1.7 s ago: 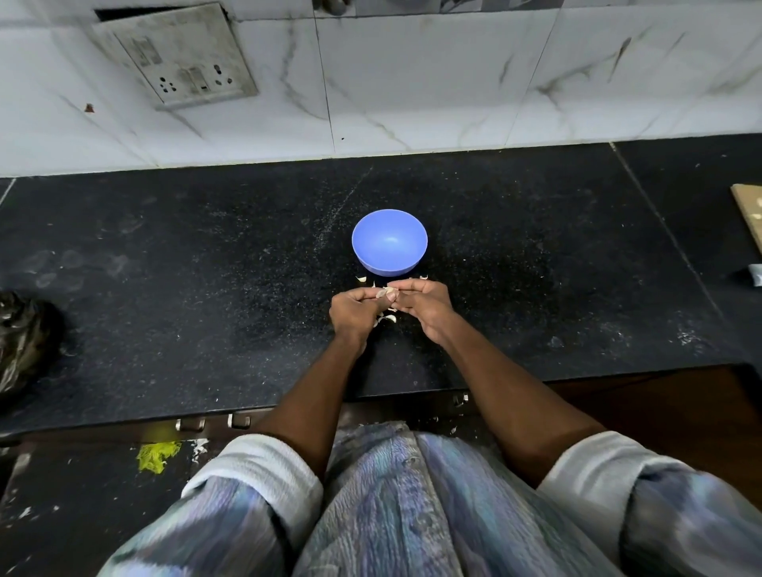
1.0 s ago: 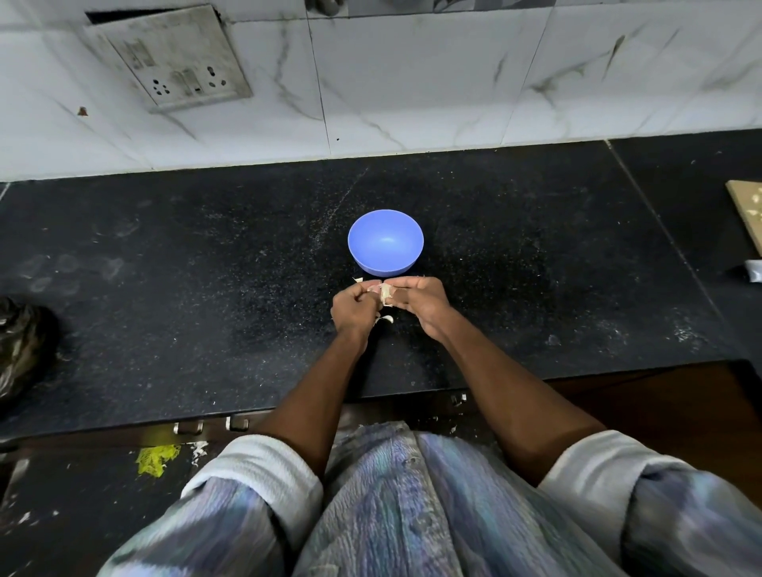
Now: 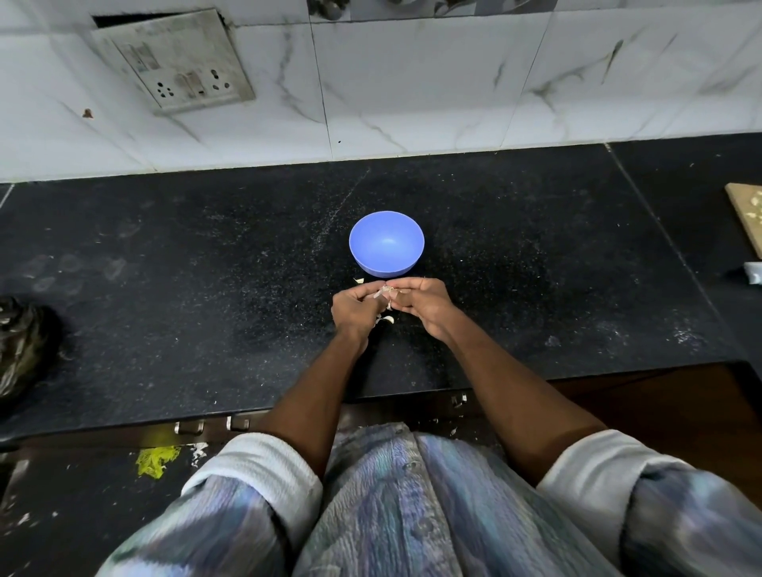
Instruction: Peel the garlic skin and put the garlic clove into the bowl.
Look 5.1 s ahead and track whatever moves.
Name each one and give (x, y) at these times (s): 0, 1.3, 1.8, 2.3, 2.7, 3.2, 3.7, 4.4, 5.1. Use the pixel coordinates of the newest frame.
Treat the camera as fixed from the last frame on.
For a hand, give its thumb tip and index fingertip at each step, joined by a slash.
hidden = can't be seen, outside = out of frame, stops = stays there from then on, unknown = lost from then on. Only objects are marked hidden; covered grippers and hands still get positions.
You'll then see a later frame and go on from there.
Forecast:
garlic bulb (bunch of cloves): (386, 293) (390, 293) (391, 296) (392, 297) (391, 296) (392, 300) (400, 297) (400, 295) (403, 290)
left hand: (387, 301)/(384, 289) (387, 300)/(386, 290) (387, 306)/(387, 291) (385, 299)/(385, 286) (384, 297)/(383, 285) (390, 291)/(393, 298) (357, 294)/(368, 283) (357, 312)/(370, 292) (381, 310)/(392, 306)
right hand: (387, 297)/(386, 288) (397, 296)/(394, 287) (393, 298)/(389, 290) (387, 295)/(385, 292) (392, 304)/(390, 290) (392, 311)/(398, 290) (399, 298)/(398, 292) stops

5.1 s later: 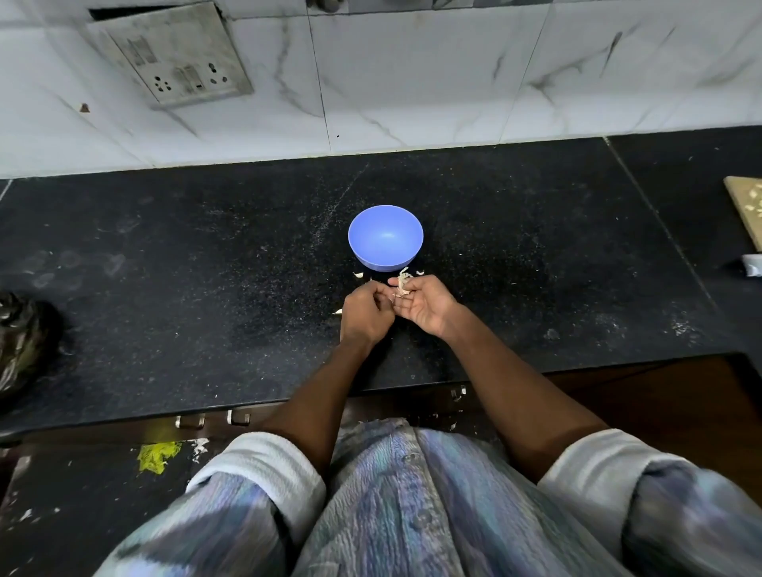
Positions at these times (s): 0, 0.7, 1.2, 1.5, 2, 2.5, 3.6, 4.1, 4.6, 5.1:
garlic bulb (bunch of cloves): (402, 283) (394, 288) (395, 284) (396, 292) (424, 282) (407, 285) (390, 282) (388, 284) (389, 292) (397, 286)
left hand: (380, 303)/(391, 300) (383, 302)/(386, 290) (359, 292)/(372, 285) (362, 289)/(370, 283) (384, 287)/(391, 283) (391, 289)/(395, 281) (381, 285)/(385, 282) (389, 287)/(387, 287) (379, 292)/(389, 293) (379, 285)/(390, 282)
right hand: (403, 292)/(389, 285) (391, 295)/(393, 283) (390, 293)/(388, 285) (385, 286)/(384, 287) (428, 277)/(418, 270) (403, 296)/(392, 279) (396, 289)/(391, 282) (396, 298)/(391, 288) (401, 303)/(392, 293) (405, 290)/(401, 288)

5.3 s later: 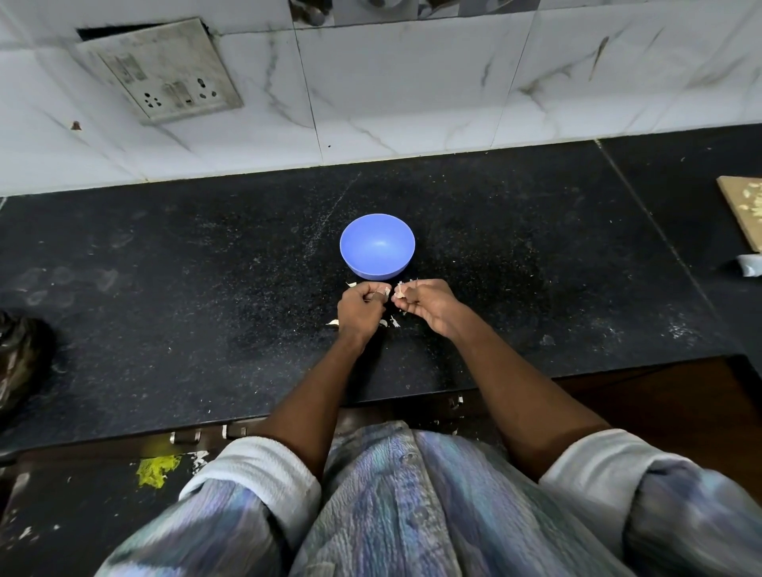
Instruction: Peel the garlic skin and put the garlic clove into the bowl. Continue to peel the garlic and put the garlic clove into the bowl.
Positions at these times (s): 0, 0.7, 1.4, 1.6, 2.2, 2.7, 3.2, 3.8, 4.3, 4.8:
garlic bulb (bunch of cloves): (394, 294) (396, 289) (398, 291) (398, 288) (364, 293) (354, 313) (341, 309) (339, 305) (347, 299) (347, 299)
small garlic clove: hidden hidden hidden hidden hidden hidden hidden hidden (361, 296) (391, 311)
left hand: (379, 295)/(388, 291) (392, 295)/(398, 287) (396, 300)/(401, 290) (393, 300)/(400, 291) (364, 299)/(369, 288) (326, 317)/(334, 300) (352, 335)/(330, 308) (335, 326)/(323, 304) (329, 323)/(342, 300) (386, 318)/(387, 303)
right hand: (402, 295)/(398, 293) (430, 281)/(418, 270) (405, 291)/(403, 290) (408, 290)/(404, 288) (420, 282)/(409, 277) (365, 329)/(368, 302) (370, 322)/(359, 307) (369, 319)/(353, 308) (374, 303)/(364, 303) (396, 312)/(394, 309)

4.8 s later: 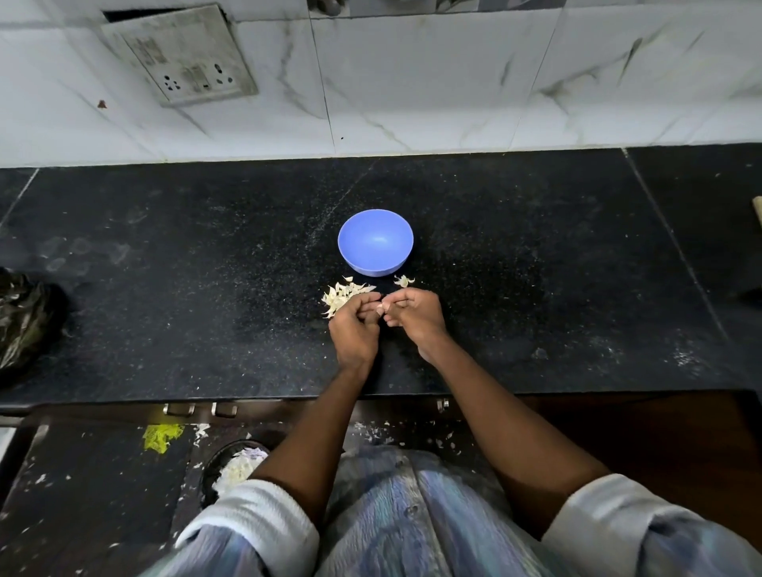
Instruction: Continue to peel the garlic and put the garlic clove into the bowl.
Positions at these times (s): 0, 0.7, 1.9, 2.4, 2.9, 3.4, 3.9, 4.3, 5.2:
left hand: (376, 314)/(378, 300) (371, 304)/(368, 306) (368, 302)/(369, 307) (369, 304)/(373, 300) (370, 302)/(373, 304) (374, 299)/(371, 300) (372, 303)/(374, 300) (375, 305)/(372, 304) (377, 299)/(375, 296)

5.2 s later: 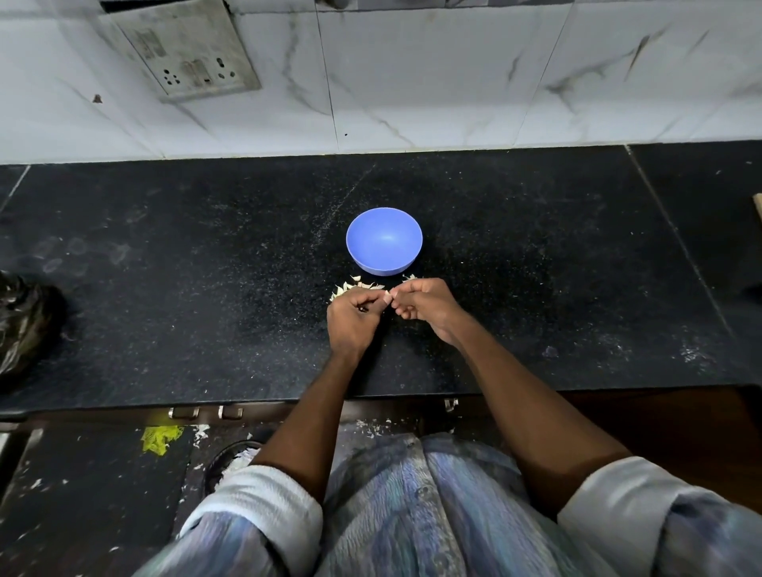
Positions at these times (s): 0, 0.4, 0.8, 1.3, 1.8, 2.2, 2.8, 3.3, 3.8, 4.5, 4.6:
left hand: (388, 299)/(385, 296) (393, 301)/(388, 295) (391, 306)/(393, 303) (378, 310)/(388, 312) (385, 309)/(391, 311) (389, 301)/(395, 299) (378, 296)/(387, 294) (390, 291)/(388, 285) (391, 292)/(392, 290) stops
right hand: (394, 299)/(393, 300) (397, 300)/(396, 297) (400, 307)/(396, 306) (400, 315)/(396, 313) (401, 315)/(397, 312) (399, 297)/(399, 296) (398, 298)/(391, 295) (396, 290)/(391, 291) (397, 294)/(396, 293) stops

